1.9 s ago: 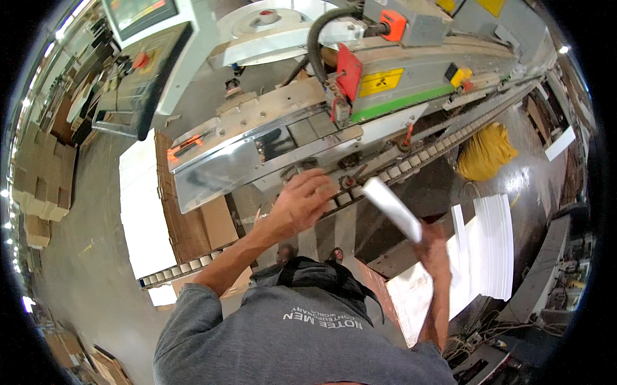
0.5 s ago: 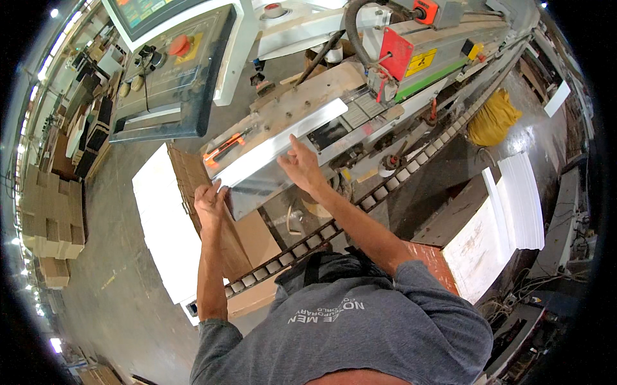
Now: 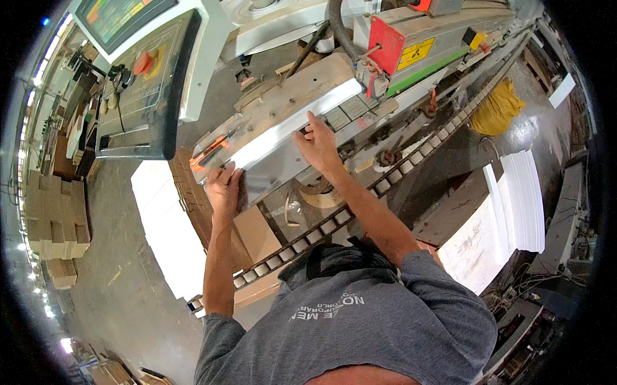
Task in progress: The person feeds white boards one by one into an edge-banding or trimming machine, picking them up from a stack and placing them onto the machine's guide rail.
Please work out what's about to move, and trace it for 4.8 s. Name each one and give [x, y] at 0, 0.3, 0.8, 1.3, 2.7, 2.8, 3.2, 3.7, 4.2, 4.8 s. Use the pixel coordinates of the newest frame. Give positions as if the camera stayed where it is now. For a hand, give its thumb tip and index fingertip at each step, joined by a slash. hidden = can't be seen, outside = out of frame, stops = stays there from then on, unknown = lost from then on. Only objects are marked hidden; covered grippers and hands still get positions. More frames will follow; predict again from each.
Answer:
narrow white board: [292, 125] [316, 112] [323, 93] hidden hidden hidden hidden hidden hidden hidden
narrow white board: [498, 204] [498, 204] [496, 197] [488, 192] [272, 139] [274, 137] [308, 116] [336, 97] hidden hidden
narrow white board: hidden hidden hidden [500, 203] [500, 203] [500, 203] [500, 203] [500, 190] [488, 202] [361, 180]
left hand: [239, 172]/[233, 166] [270, 147]/[265, 140] [308, 113]/[301, 104] [353, 163]/[359, 147] [222, 183]/[216, 179] [223, 181]/[218, 177] [259, 154]/[252, 151] [305, 113]/[299, 109] [340, 138]/[340, 124] [294, 205]/[296, 180]
right hand: [294, 134]/[309, 112] [343, 132]/[346, 112] [486, 204]/[497, 192] [484, 213]/[491, 198] [268, 157]/[282, 131] [268, 156]/[284, 129] [312, 130]/[324, 106] [474, 188]/[482, 177] [484, 217]/[488, 206] [355, 187]/[342, 165]

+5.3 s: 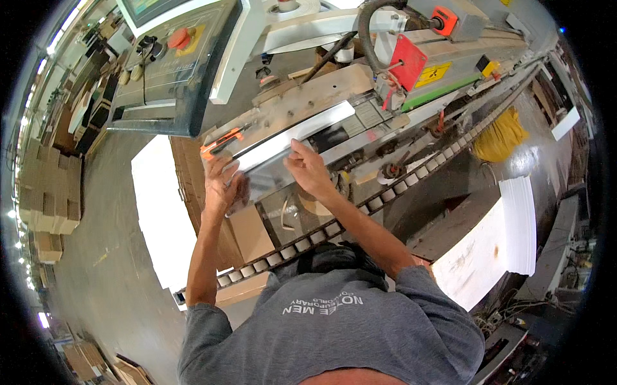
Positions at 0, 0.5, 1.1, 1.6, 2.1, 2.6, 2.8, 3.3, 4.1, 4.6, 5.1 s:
narrow white board: [292, 137] [283, 138] [342, 115] [366, 104] [352, 104] hidden hidden hidden hidden hidden hidden
narrow white board: hidden hidden hidden hidden [522, 222] [477, 190] [418, 192] [292, 155] [288, 139] [320, 121] [331, 106]
left hand: [241, 175]/[237, 162] [225, 181]/[219, 173] [272, 151]/[273, 144] [312, 117]/[309, 109] [310, 131]/[307, 122] [386, 167]/[403, 151] [366, 193]/[385, 169] [241, 195]/[235, 179] [225, 181]/[221, 176] [269, 154]/[265, 149] [312, 122]/[309, 113]
right hand: [285, 162]/[293, 141] [279, 159]/[291, 138] [332, 129]/[342, 112] [456, 173]/[459, 159] [520, 228]/[529, 219] [476, 206]/[483, 187] [411, 206]/[413, 177] [288, 185]/[287, 162] [275, 167]/[287, 144] [320, 137]/[332, 118] [477, 166]/[479, 154]

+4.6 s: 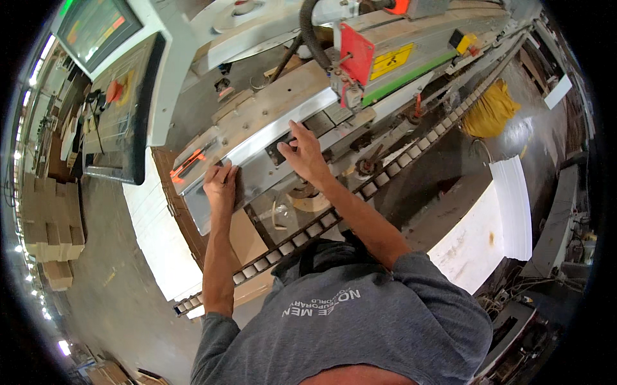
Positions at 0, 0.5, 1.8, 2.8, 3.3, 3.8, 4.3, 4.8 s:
narrow white board: [280, 127] [292, 109] hidden hidden hidden hidden hidden hidden
narrow white board: hidden hidden [328, 186] [254, 147] [279, 128] [294, 109] [297, 103] hidden
narrow white board: hidden hidden hidden hidden hidden hidden [513, 197] [440, 202]
left hand: [234, 168]/[229, 164] [273, 128]/[269, 120] [253, 217]/[248, 194] [203, 195]/[198, 189] [232, 169]/[229, 166] [273, 130]/[270, 124] [286, 132]/[287, 125] [358, 185]/[372, 162]
right hand: [281, 144]/[291, 122] [459, 152]/[461, 139] [302, 207]/[290, 185] [247, 172]/[254, 148] [279, 142]/[291, 119] [441, 148]/[444, 135] [511, 197]/[518, 185] [416, 201]/[416, 178]

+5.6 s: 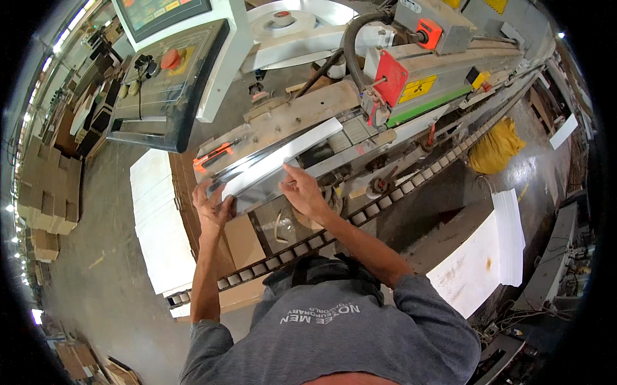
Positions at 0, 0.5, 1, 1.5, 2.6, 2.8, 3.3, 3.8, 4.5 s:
narrow white board: [281, 157] [275, 154] [303, 138] [331, 123] hidden hidden hidden hidden hidden
narrow white board: hidden hidden hidden hidden [436, 220] [388, 210] [278, 162] [271, 157] [310, 135]
left hand: [231, 198]/[223, 186] [215, 193]/[209, 185] [248, 174]/[243, 168] [305, 143]/[299, 136] [379, 207]/[391, 186] [325, 219]/[333, 195] [230, 204]/[223, 189] [213, 199]/[206, 190] [262, 168]/[258, 158]
right hand: [280, 186]/[284, 165] [269, 174]/[281, 153] [304, 149]/[318, 132] [435, 179]/[435, 168] [414, 219]/[416, 197] [354, 218]/[344, 196] [274, 197]/[271, 178] [270, 172]/[281, 153] [328, 141]/[337, 128]

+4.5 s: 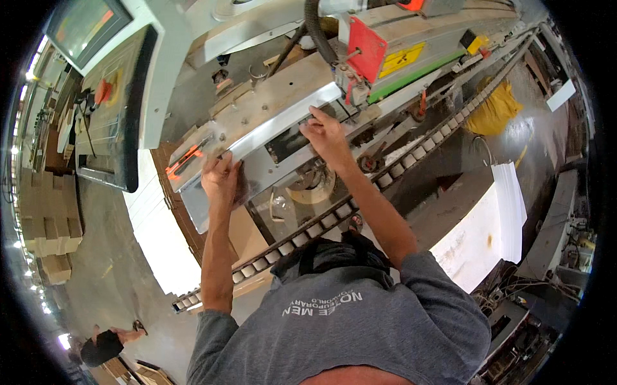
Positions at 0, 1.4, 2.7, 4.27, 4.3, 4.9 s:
narrow white board: hidden [447, 189] [245, 149] [306, 94] [306, 94] hidden
narrow white board: hidden hidden hidden [508, 198] [509, 200] [408, 187]
left hand: [237, 165]/[231, 154] [364, 186]/[373, 163] [197, 198]/[191, 192] [285, 129]/[285, 119] [285, 131]/[286, 121] [369, 197]/[376, 166]
right hand: [303, 127]/[311, 109] [447, 198]/[446, 178] [240, 174]/[249, 149] [503, 196]/[511, 186] [503, 196]/[510, 186] [420, 195]/[414, 172]

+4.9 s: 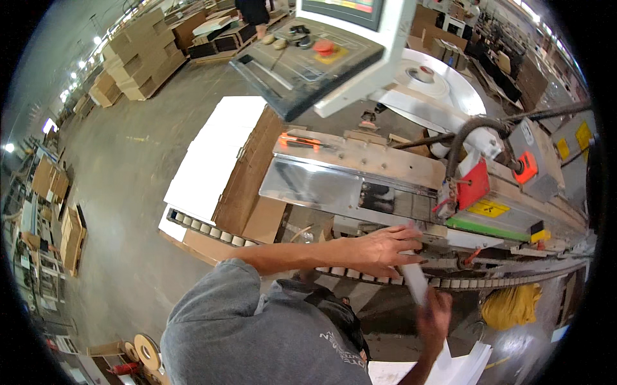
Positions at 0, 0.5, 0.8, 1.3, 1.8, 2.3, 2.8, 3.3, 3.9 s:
narrow white board: [422, 294] [335, 185] [343, 177] [342, 178] [378, 183] [390, 177] hidden hidden hidden
bunch of narrow white boards: [468, 371] [468, 371] [468, 371] [468, 371] [468, 371] [468, 371] [455, 375] [438, 375] [434, 380]
left hand: [397, 276]/[421, 259] [280, 187]/[282, 170] [288, 170]/[287, 158] [277, 170]/[279, 160] [320, 178]/[320, 170] [363, 176]/[367, 170] [393, 184]/[400, 173] [377, 175]/[380, 163] [392, 284]/[417, 276]
right hand: [421, 310]/[432, 290] [326, 205]/[337, 188] [330, 190]/[345, 182] [329, 186]/[348, 181] [375, 190]/[391, 188] [441, 300]/[457, 289] outside outside [411, 367]/[431, 357]

